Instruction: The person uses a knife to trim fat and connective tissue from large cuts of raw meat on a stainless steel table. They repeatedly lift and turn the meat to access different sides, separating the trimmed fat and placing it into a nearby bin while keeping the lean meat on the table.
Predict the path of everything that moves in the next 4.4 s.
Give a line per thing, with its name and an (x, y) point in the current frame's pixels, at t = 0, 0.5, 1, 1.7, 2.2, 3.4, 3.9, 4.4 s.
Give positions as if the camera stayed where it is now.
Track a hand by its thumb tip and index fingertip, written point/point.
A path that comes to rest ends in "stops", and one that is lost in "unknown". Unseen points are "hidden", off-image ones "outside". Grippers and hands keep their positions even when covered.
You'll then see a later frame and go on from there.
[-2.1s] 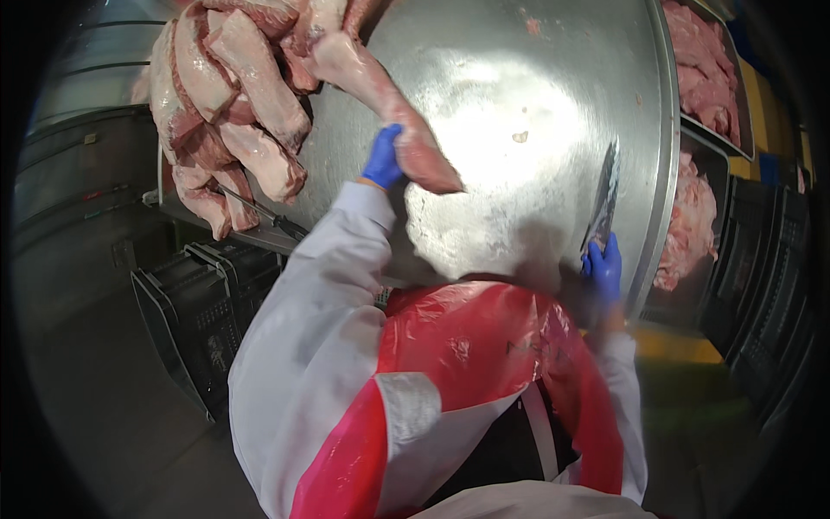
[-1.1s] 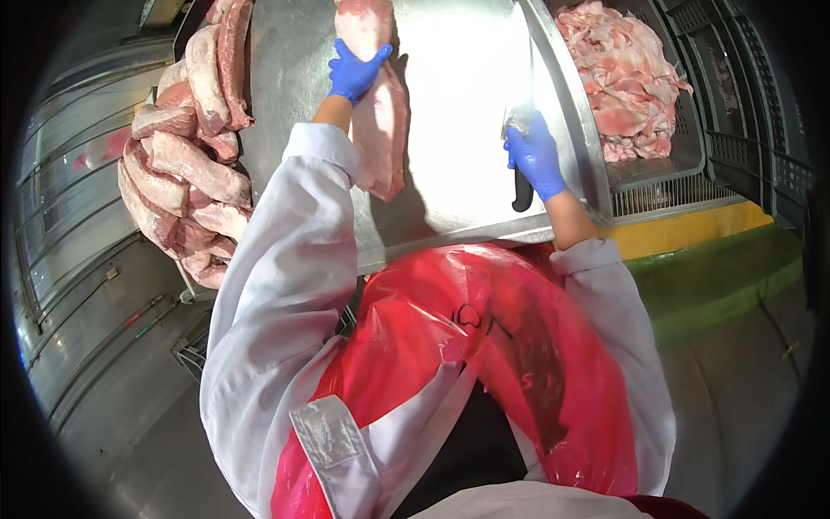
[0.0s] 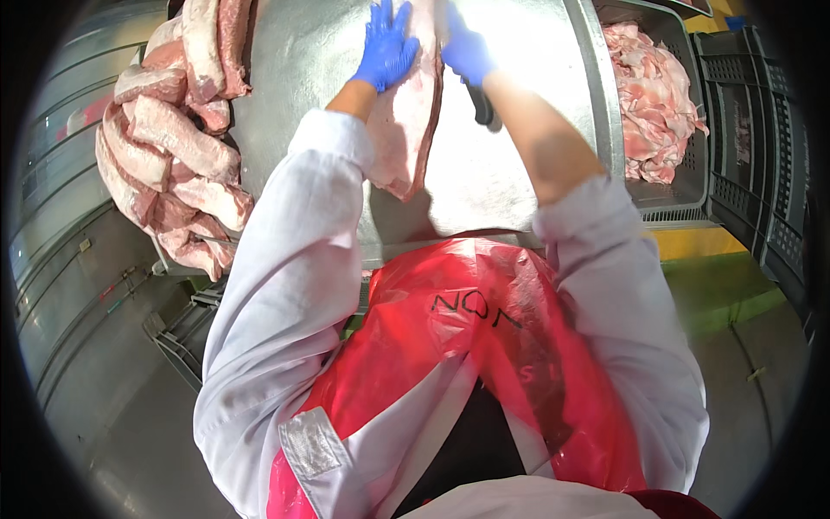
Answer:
long pork loin: (410, 88) (415, 101) (422, 140) (392, 102) (401, 140) (284, 292) stops
black-handled butcher knife: (454, 45) (450, 113) (445, 180) (589, 268) (593, 157) (373, 221) (369, 266) (343, 196)
long strip of meat trimming: hidden hidden hidden hidden hidden (254, 281) (243, 337) (240, 359)
left hand: (418, 38)/(408, 3) (414, 64)/(408, 29) (407, 114)/(407, 84) (363, 111)/(384, 90) (426, 106)/(407, 84) (147, 242)/(155, 229) unknown
right hand: (448, 52)/(458, 10) (451, 123)/(457, 84) (441, 188)/(453, 147) (575, 296)/(609, 259) (589, 186)/(607, 133) (392, 233)/(365, 202) (369, 270)/(339, 239) (334, 204)/(299, 181)

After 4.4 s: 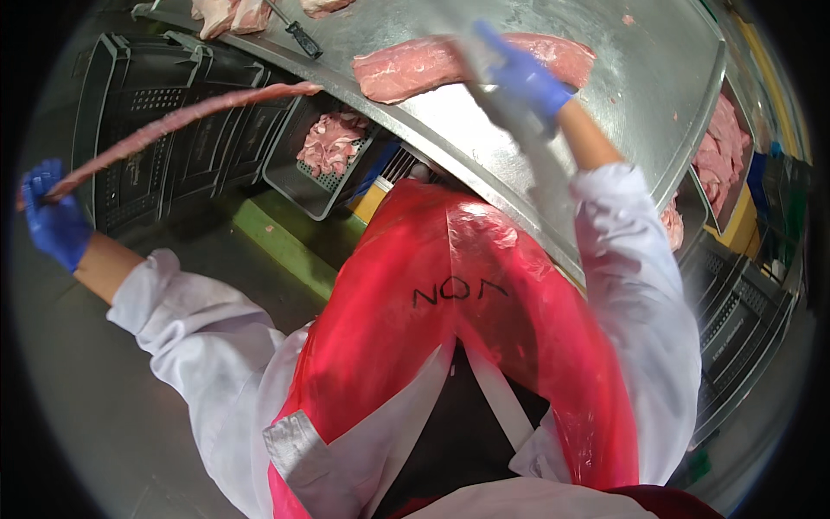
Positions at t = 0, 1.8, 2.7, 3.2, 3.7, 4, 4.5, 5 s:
long pork loin: (464, 61) (534, 82) (535, 81) (532, 80) (531, 89) (525, 95) (475, 94) (475, 94)
black-handled butcher knife: (490, 75) (601, 187) (522, 129) (527, 149) (519, 195) (513, 189) (495, 175) (491, 207)
small scrap of fat: hidden hidden hidden hidden (506, 136) (498, 132) (406, 123) (404, 84)
left hand: (48, 189)/(53, 180) (526, 110)/(516, 110) (521, 127)/(521, 133) (507, 135)/(506, 139) (499, 143)/(497, 146) (496, 135)/(495, 137) (391, 125)/(391, 126) (390, 76)/(389, 77)
right hand: (480, 72)/(470, 29) (605, 223)/(618, 170) (533, 162)/(531, 117) (535, 185)/(536, 137) (523, 243)/(527, 198) (521, 232)/(523, 185) (501, 207)/(512, 164) (508, 223)/(492, 179)

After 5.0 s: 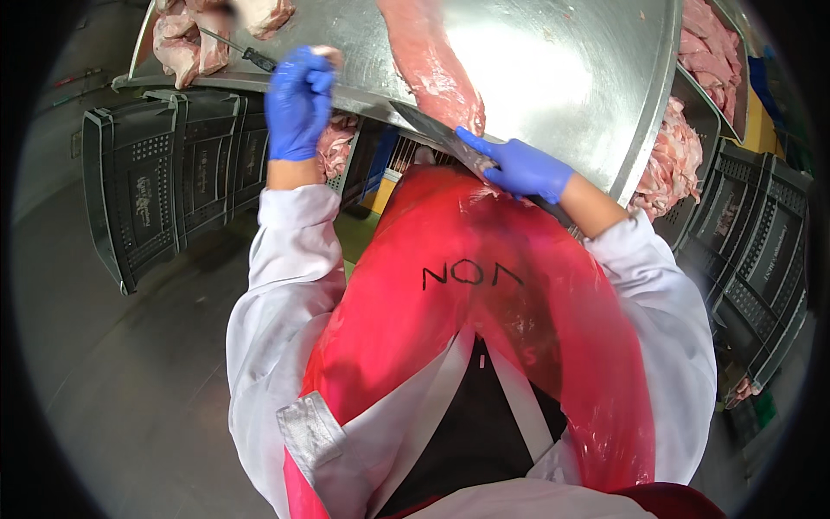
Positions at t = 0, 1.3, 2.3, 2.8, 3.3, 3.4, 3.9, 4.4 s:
long pork loin: (421, 45) (496, 57) (528, 67) (527, 60) (531, 52) (528, 48) (500, 38) (500, 38)
black-handled butcher knife: (467, 153) (631, 180) (605, 30) (575, 36) (585, 20) (580, 24) (569, 71) (563, 53)
left hand: (311, 55)/(311, 56) (493, 63)/(453, 45) outside outside outside outside outside outside
right hand: (489, 166)/(460, 125) (621, 194)/(648, 169) (599, 30)/(629, 24) (573, 36)/(586, 20) (585, 12)/outside (578, 19)/outside (575, 82)/(575, 48) (577, 69)/(568, 30)

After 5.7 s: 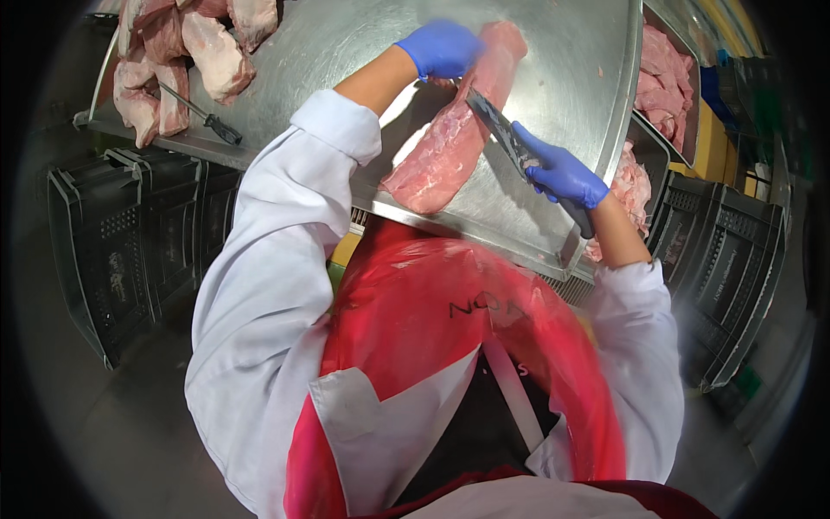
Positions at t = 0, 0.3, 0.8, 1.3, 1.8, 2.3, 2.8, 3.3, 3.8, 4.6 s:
black-handled butcher knife: (521, 156) (499, 160) (463, 156) (448, 164) (498, 208) (357, 184) (264, 163) (257, 154) (358, 159) (335, 149)
black-handled honing steel: (201, 114) (201, 114) (201, 114) (201, 114) (201, 114) (229, 171) (261, 220) (266, 214) (192, 202) (330, 230)
thin strip of fat and sinew: (447, 80) (427, 67) (369, 83) hidden hidden hidden hidden hidden hidden hidden
left hand: (468, 61)/(468, 58) (464, 43)/(460, 40) (444, 21)/(438, 22) unknown
right hand: (527, 160)/(508, 119) (512, 173)/(491, 131) (475, 164)/(456, 119) (473, 191)/(452, 145) (509, 226)/(516, 184) (378, 217)/(366, 168) (281, 170)/(259, 143) (274, 171)/(251, 143) (365, 184)/(356, 165) (357, 198)/(357, 209)

